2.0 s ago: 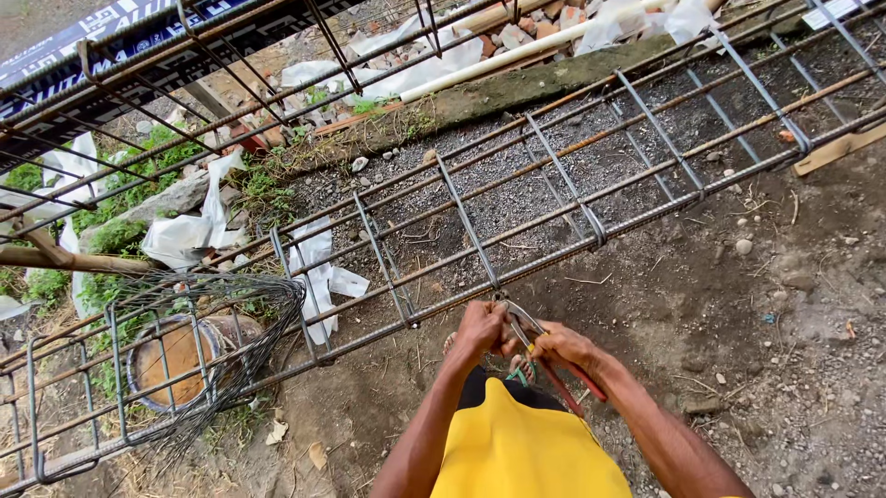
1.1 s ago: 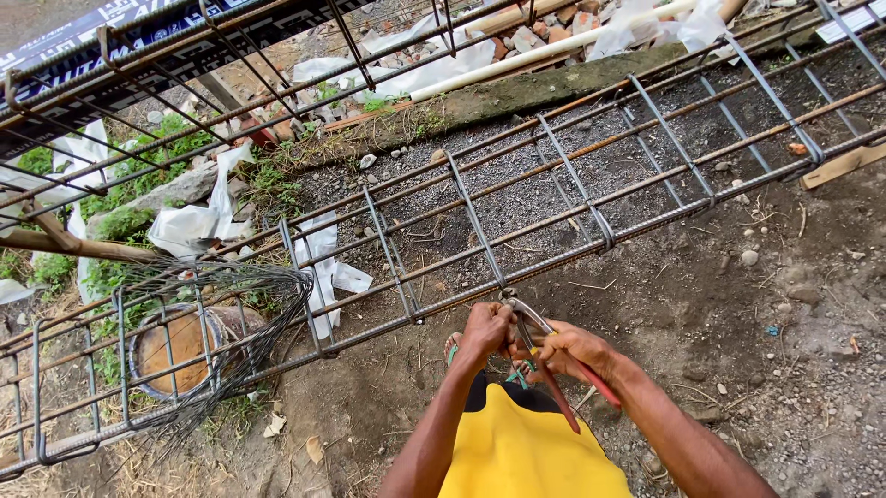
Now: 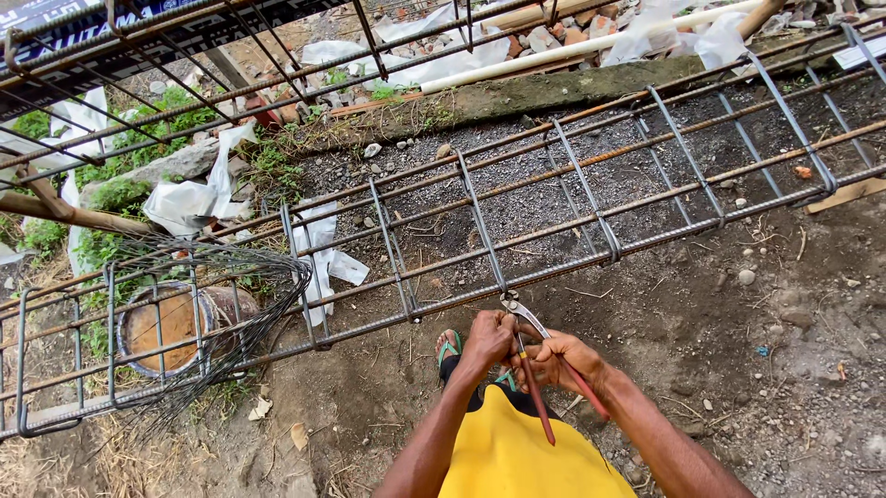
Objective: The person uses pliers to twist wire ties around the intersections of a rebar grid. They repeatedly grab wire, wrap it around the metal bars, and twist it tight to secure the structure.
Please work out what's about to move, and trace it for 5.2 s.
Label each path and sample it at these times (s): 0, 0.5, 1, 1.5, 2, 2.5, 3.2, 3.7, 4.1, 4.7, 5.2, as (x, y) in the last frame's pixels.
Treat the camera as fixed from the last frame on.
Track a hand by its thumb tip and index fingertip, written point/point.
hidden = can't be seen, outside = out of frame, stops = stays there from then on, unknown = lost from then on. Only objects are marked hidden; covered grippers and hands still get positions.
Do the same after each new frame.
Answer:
red-handled pliers: (539, 351) (540, 352) (542, 356) (539, 360) (533, 356) (541, 354) (541, 355) (543, 354) (535, 353) (595, 345) (565, 339)
left hand: (513, 318)/(520, 336) (516, 319)/(524, 337) (518, 319)/(512, 330) (535, 290)/(532, 304) (525, 297)/(542, 314) (539, 310)/(534, 332) (539, 307)/(554, 316) (545, 308)/(539, 330) (546, 319)/(532, 335) (582, 311)/(589, 305) (538, 306)/(537, 321)
right hand: (539, 358)/(516, 327) (534, 358)/(511, 322) (535, 358)/(524, 351) (532, 375)/(551, 366) (519, 390)/(520, 381) (539, 400)/(535, 399) (544, 382)/(539, 377) (538, 382)/(533, 400) (514, 382)/(534, 393) (586, 376)/(578, 386) (559, 360)/(552, 355)

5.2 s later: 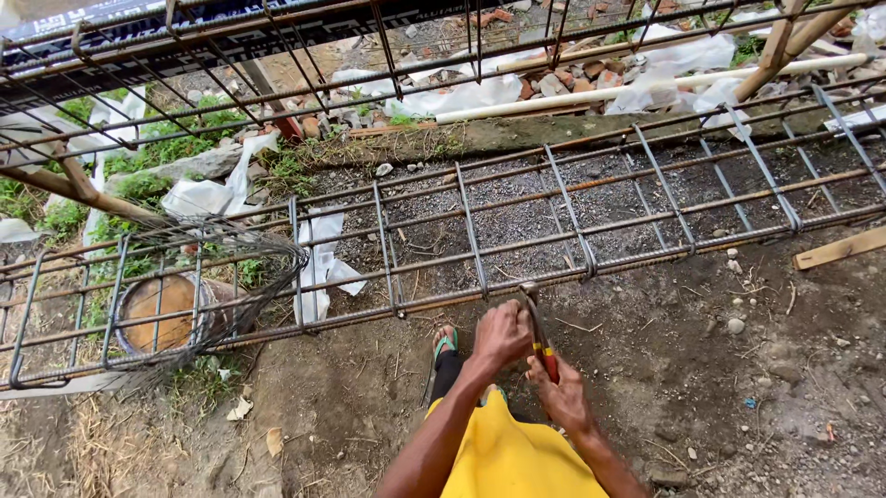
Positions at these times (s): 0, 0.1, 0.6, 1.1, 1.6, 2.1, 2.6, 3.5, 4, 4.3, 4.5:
red-handled pliers: (543, 346) (546, 342) (537, 362) (539, 361) (578, 334) (645, 338) (538, 340) (523, 288) (510, 278) (510, 270) (504, 266)
thin piece of tie wire: hidden hidden (508, 344) (505, 351) (550, 331) (518, 326) (492, 294) (485, 266) (483, 255) stops
left hand: (520, 313)/(518, 326) (528, 310)/(534, 321) (508, 333)/(509, 346) (495, 326)/(499, 335) (541, 327)/(548, 336) (517, 320)/(527, 327) (486, 287)/(491, 284) (476, 258)/(477, 270) (484, 253)/(486, 253) (473, 249)/(474, 259) (474, 250)/(474, 262)
right hand: (534, 363)/(530, 362) (532, 360)/(527, 351) (547, 390)/(526, 381) (557, 389)/(532, 355) (571, 365)/(581, 310) (648, 332)/(623, 301) (518, 340)/(518, 349) (510, 283)/(514, 281) (499, 277)/(500, 281) (502, 275)/(503, 276) (498, 271)/(497, 271)

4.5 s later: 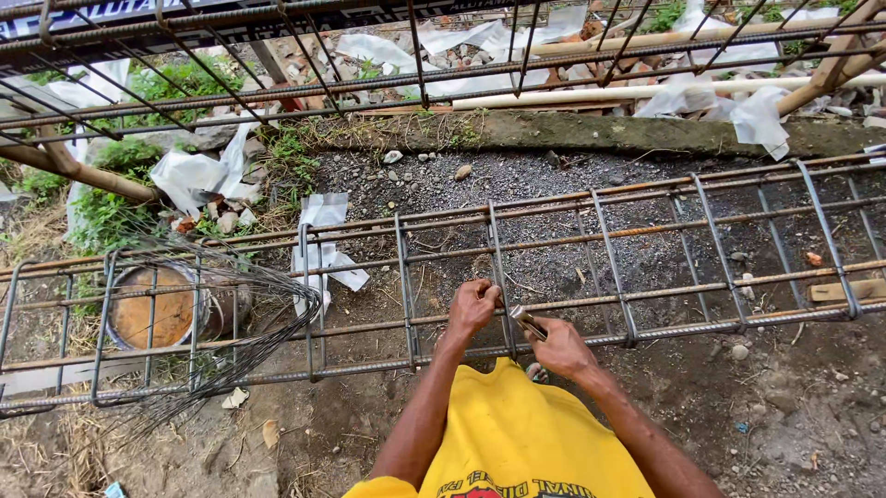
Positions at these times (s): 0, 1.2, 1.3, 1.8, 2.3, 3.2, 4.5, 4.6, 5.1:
red-handled pliers: (533, 328) (538, 341) (539, 341) (534, 310) (530, 306) (539, 319) (532, 286) (536, 292) (562, 322)
left hand: (496, 291)/(495, 304) (511, 300)/(508, 301) (517, 303)/(502, 293) (513, 301)/(509, 296) (512, 306)/(500, 320) (493, 287)/(501, 300) (503, 318)/(505, 307) stops
right hand: (527, 335)/(524, 330) (522, 317)/(519, 324) (522, 321)/(520, 326) (520, 316)/(518, 322) (517, 313)/(513, 317) (499, 324)/(511, 318) (507, 296)/(509, 299) (509, 299)/(515, 303) (516, 296)/(525, 313)

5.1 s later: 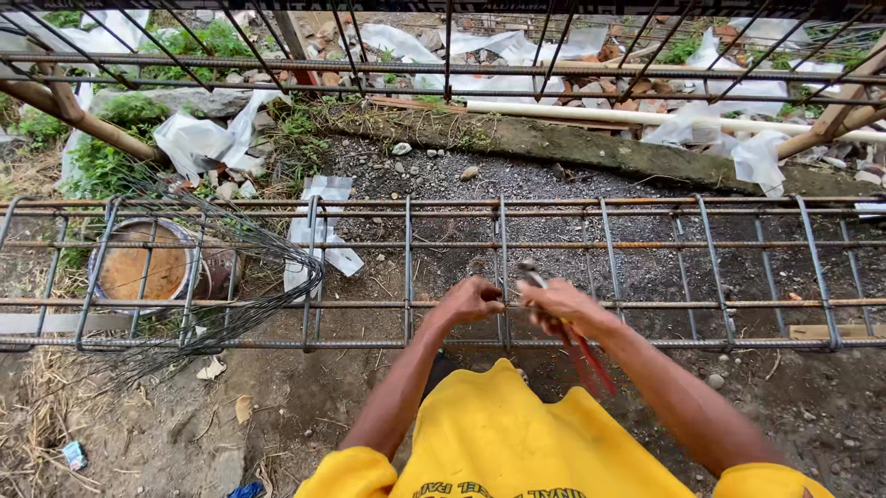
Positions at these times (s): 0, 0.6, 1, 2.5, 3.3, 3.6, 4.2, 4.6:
red-handled pliers: (561, 320) (592, 296) (567, 280) (577, 303) (580, 327) (566, 260) (550, 235) (557, 248)
left hand: (505, 309)/(503, 304) (497, 288)/(499, 288) (501, 293)/(502, 289) (571, 314)/(570, 303) (571, 332)/(576, 318) (548, 291)/(556, 269) (547, 274)/(552, 243) (573, 264)/(564, 261)
right hand: (519, 289)/(525, 307) (634, 320)/(603, 304) (606, 279)/(587, 267) (588, 337)/(616, 311) (592, 345)/(599, 360) (556, 260)/(566, 222) (562, 169)/(551, 195) (550, 229)/(579, 187)

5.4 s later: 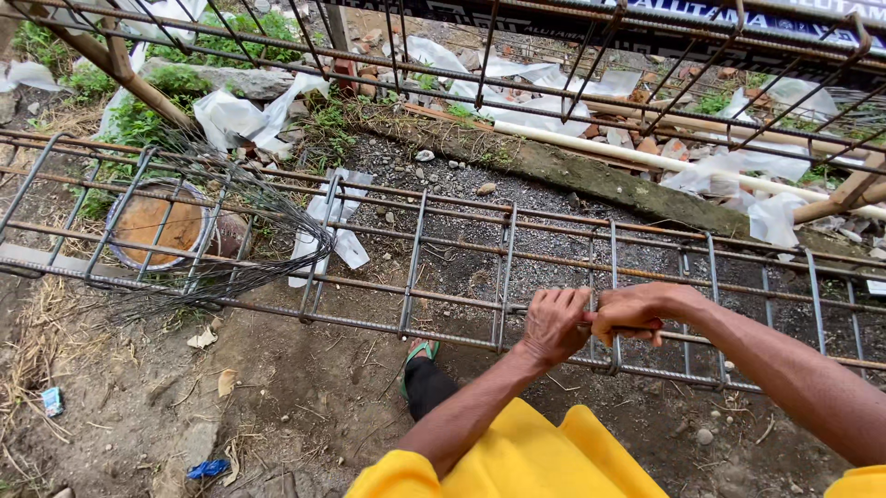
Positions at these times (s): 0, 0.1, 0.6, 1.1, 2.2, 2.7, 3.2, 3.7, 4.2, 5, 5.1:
red-handled pliers: (587, 317) (584, 316) (587, 308) (584, 336) (609, 459) (610, 430) (646, 324) (553, 291) (569, 340) (540, 281) (538, 276)
thin piece of tie wire: hidden hidden hidden hidden hidden hidden (529, 288) (515, 257) (516, 237) (516, 210) (518, 208)
left hand: (590, 320)/(588, 294) (585, 312)/(582, 299) (585, 325)/(584, 304) (588, 342)/(580, 339) (583, 398)/(564, 404) (595, 343)/(599, 350) (525, 274)/(526, 279) (512, 240)/(507, 245) (514, 194)/(506, 208) (522, 198)/(518, 208) (522, 194)/(520, 203)
right hand: (604, 344)/(627, 341) (603, 343)/(624, 342) (617, 314)/(604, 295) (605, 351)/(600, 333) (628, 495)/(624, 478) (651, 473)/(591, 431) (621, 339)/(624, 333) (539, 286)/(545, 277) (554, 295)/(555, 308) (520, 240)/(520, 247) (519, 235)/(520, 244)

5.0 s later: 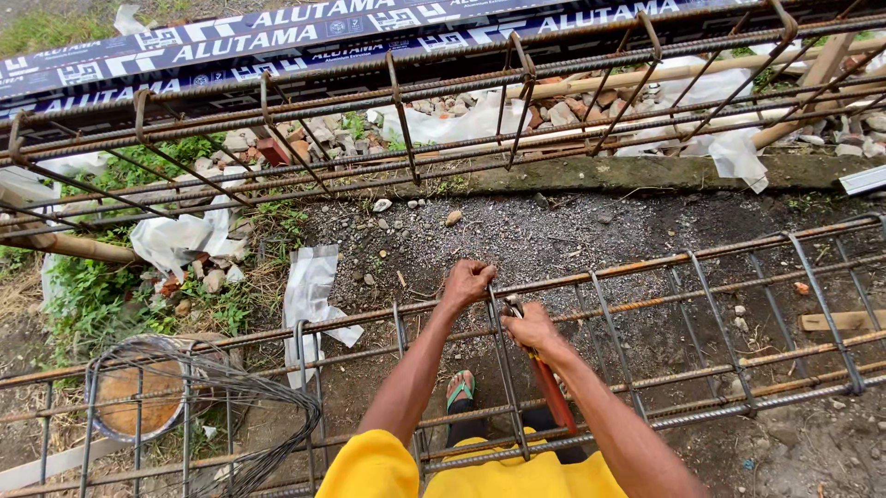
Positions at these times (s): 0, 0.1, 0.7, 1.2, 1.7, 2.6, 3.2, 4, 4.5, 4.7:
red-handled pliers: (540, 360) (537, 355) (532, 344) (532, 343) (532, 343) (530, 335) (531, 336) (539, 313) (534, 303) (541, 319)
thin piece of tie wire: (491, 284) (492, 280) (493, 284) (490, 289) (488, 302) (492, 301) (490, 295) stops
left hand: (493, 270)/(492, 280) (491, 265)/(492, 274) (485, 268)/(487, 281) (481, 272)/(484, 280) (474, 303)/(478, 301) (493, 300)/(492, 295) (479, 295)/(483, 285) (491, 285)/(483, 299) (489, 295)/(486, 283) (493, 292)/(493, 293)
right hand: (506, 320)/(509, 328) (504, 316)/(507, 326) (505, 307)/(506, 311) (504, 305)/(502, 308) (502, 300)/(504, 300) (497, 293)/(507, 301) (496, 295)/(503, 301) (492, 284)/(499, 292) stops

